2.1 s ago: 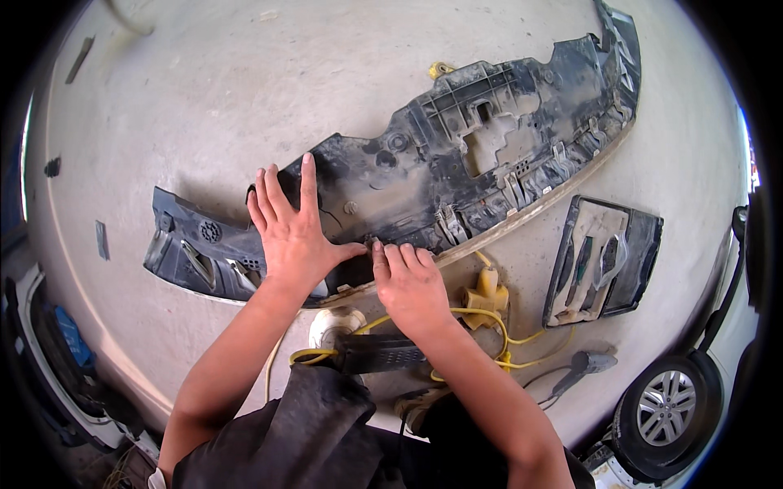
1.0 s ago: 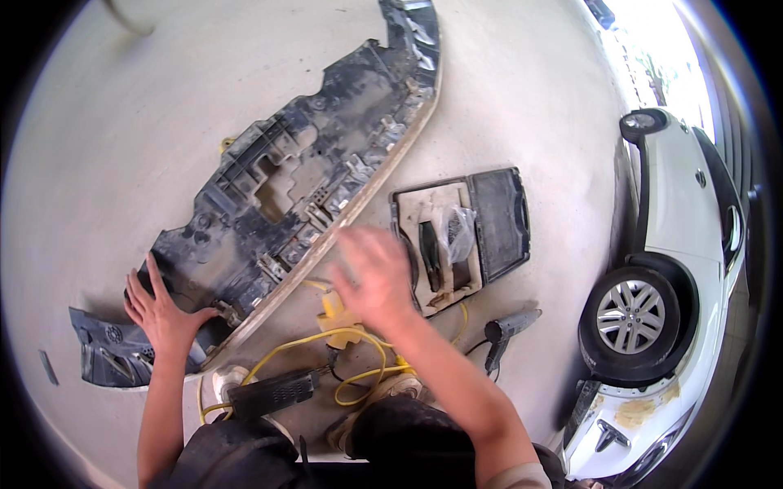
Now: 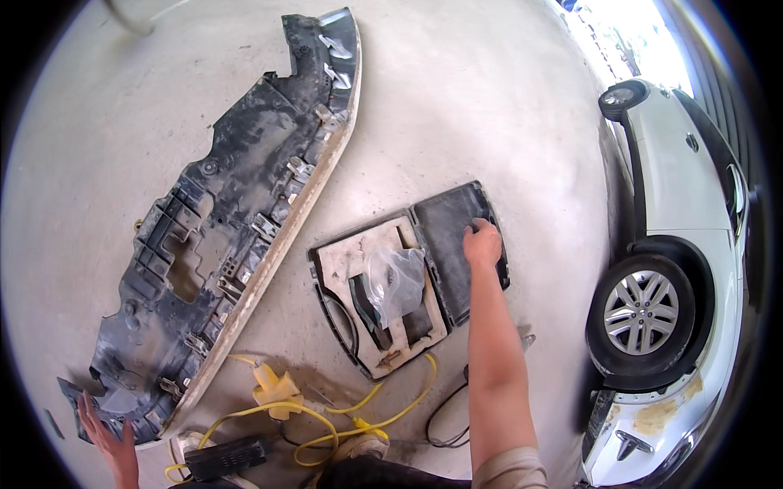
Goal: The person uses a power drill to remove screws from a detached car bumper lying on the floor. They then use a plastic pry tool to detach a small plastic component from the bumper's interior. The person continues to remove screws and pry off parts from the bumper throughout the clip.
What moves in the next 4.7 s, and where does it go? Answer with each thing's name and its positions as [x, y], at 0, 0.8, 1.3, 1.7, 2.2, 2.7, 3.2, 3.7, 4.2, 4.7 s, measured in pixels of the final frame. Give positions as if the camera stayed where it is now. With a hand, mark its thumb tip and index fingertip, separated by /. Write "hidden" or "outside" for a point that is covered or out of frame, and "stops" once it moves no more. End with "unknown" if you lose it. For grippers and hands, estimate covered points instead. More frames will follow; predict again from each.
black hot stapler gun with yellow cord: [226, 457] [226, 457] [226, 457] [226, 457] [226, 457] [226, 457] [226, 457] [226, 457] [229, 458] [214, 477]
small metal welding staple: hidden hidden [225, 437] [223, 435] [219, 433] [212, 432] [201, 436] [188, 437] [158, 415] [162, 414]
left hand: [118, 431]/[83, 393] [131, 421]/[95, 386] [223, 456]/[212, 429] [216, 445]/[210, 431] [210, 442]/[214, 432] [204, 436]/[213, 432] [194, 436]/[201, 436] [177, 436]/[186, 430] [149, 414]/[156, 412] [154, 413]/[160, 411]
right hand: [468, 230]/[475, 222] [484, 234]/[485, 238] [233, 433]/[232, 429] [230, 434]/[230, 430] [226, 437]/[222, 423] [236, 429]/[233, 420] [472, 270]/[473, 262] [340, 358]/[332, 337] [261, 454]/[245, 436] [278, 479]/[240, 452]

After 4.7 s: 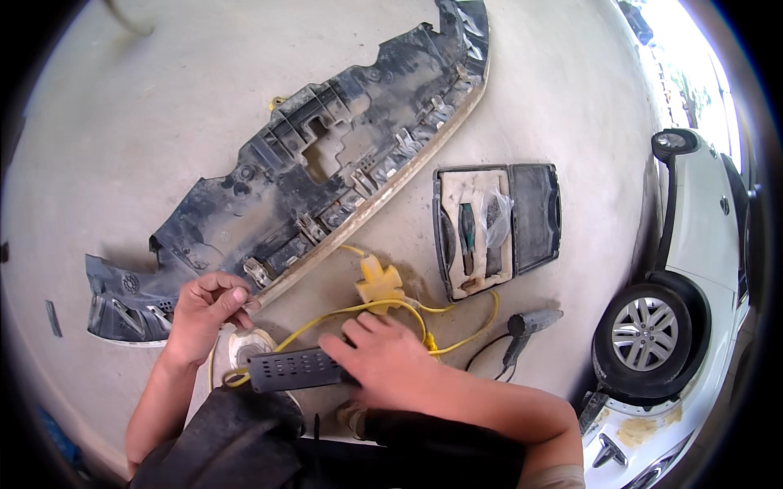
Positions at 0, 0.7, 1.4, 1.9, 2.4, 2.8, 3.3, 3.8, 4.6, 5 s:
black hot stapler gun with yellow cord: [302, 369] [365, 311] [388, 327] [314, 342] [319, 333] [317, 333] [317, 332] [321, 326] [352, 317] [317, 284]
small metal welding staple: [250, 293] [273, 302] [278, 307] [257, 297] [261, 302] [262, 303] [265, 303] [272, 293] [307, 239] [269, 260]
left hand: [241, 290]/[246, 290] [266, 301]/[268, 303] [267, 307]/[272, 304] [245, 291]/[254, 293] [247, 294]/[254, 295] [251, 296]/[254, 299] [257, 298]/[257, 299] [272, 311]/[269, 281] [235, 263]/[203, 189] [247, 268]/[213, 188]
right hand: [361, 379]/[335, 343] [387, 306]/[391, 264] [397, 310]/[386, 255] [328, 366]/[331, 304] [331, 356]/[335, 292] [333, 357]/[334, 292] [334, 356]/[335, 289] [334, 350]/[342, 282] [355, 316]/[371, 273] [350, 310]/[342, 245]

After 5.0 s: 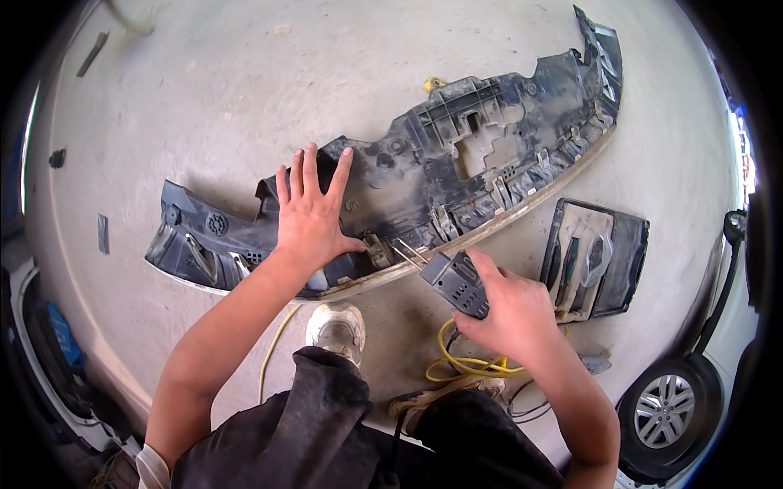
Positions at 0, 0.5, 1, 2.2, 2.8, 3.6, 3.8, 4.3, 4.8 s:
black hot stapler gun with yellow cord: [459, 286] [428, 261] [427, 259] [431, 355] [416, 341] [443, 349] stops
green-handled cutting pliers: [569, 263] [569, 263] [569, 263] [569, 263] [569, 263] [563, 266] [578, 276] [453, 107] [351, 104]
small metal welding staple: [394, 242] [378, 233] [380, 233] hidden hidden hidden hidden hidden hidden
left hand: [355, 241]/[345, 149] [355, 240]/[344, 158] [350, 300]/[360, 248] [365, 305]/[369, 254] [348, 293]/[352, 254] [352, 285]/[355, 247] [326, 231]/[322, 188] [332, 183]/[318, 153] [326, 156]/[313, 134]
right hand: [462, 314]/[475, 249] [459, 271]/[441, 226] [450, 290]/[445, 225] [432, 378]/[448, 334] [422, 354]/[432, 332] [554, 273]/[563, 276] [581, 274]/[590, 274] [481, 104]/[470, 113] [347, 105]/[351, 125]

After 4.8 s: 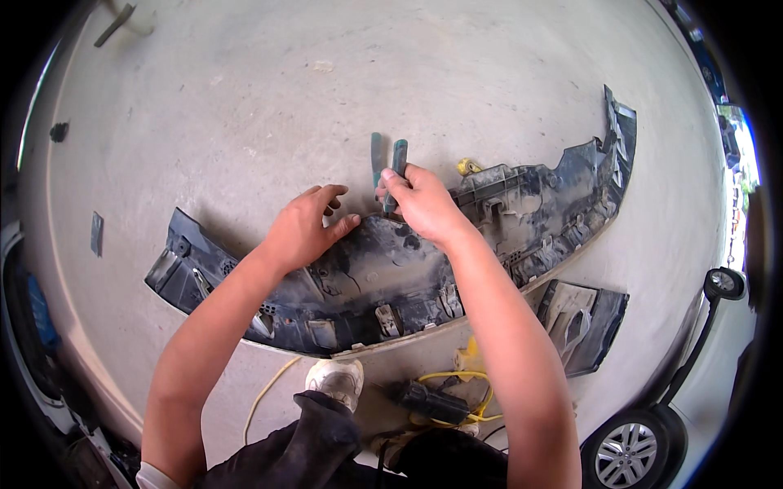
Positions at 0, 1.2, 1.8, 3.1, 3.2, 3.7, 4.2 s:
black plastic bumper grille panel: [438, 260] [428, 266] [422, 268] [437, 258] stops
black hot stapler gun with yellow cord: [432, 401] [432, 401] [432, 401] [415, 399] [412, 398] [440, 414] [455, 392]
green-handled cutting pliers: [388, 174] [363, 197] [357, 193] [360, 199] stops
left hand: [353, 221]/[342, 192] [357, 252]/[343, 235] [352, 249]/[340, 224] [361, 357]/[374, 318] [367, 353]/[374, 317] [372, 314]/[356, 323] [374, 314]/[357, 326]
right hand: [384, 172]/[381, 189] [361, 199]/[367, 192] [351, 200]/[364, 194] [428, 417]/[431, 385] [428, 415]/[430, 385] [441, 439]/[450, 401] [466, 418]/[473, 382]

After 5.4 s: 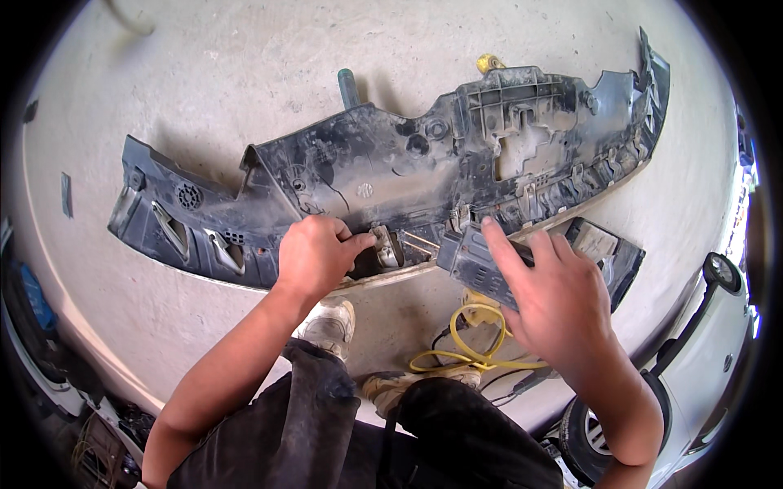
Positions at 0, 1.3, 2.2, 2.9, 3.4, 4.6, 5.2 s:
black hot stapler gun with yellow cord: [483, 265] [500, 266] [490, 275] [474, 275] [467, 275] stops
right hand: [516, 294]/[494, 229] [468, 269]/[451, 231] [462, 278]/[447, 242] [470, 277]/[450, 242] stops

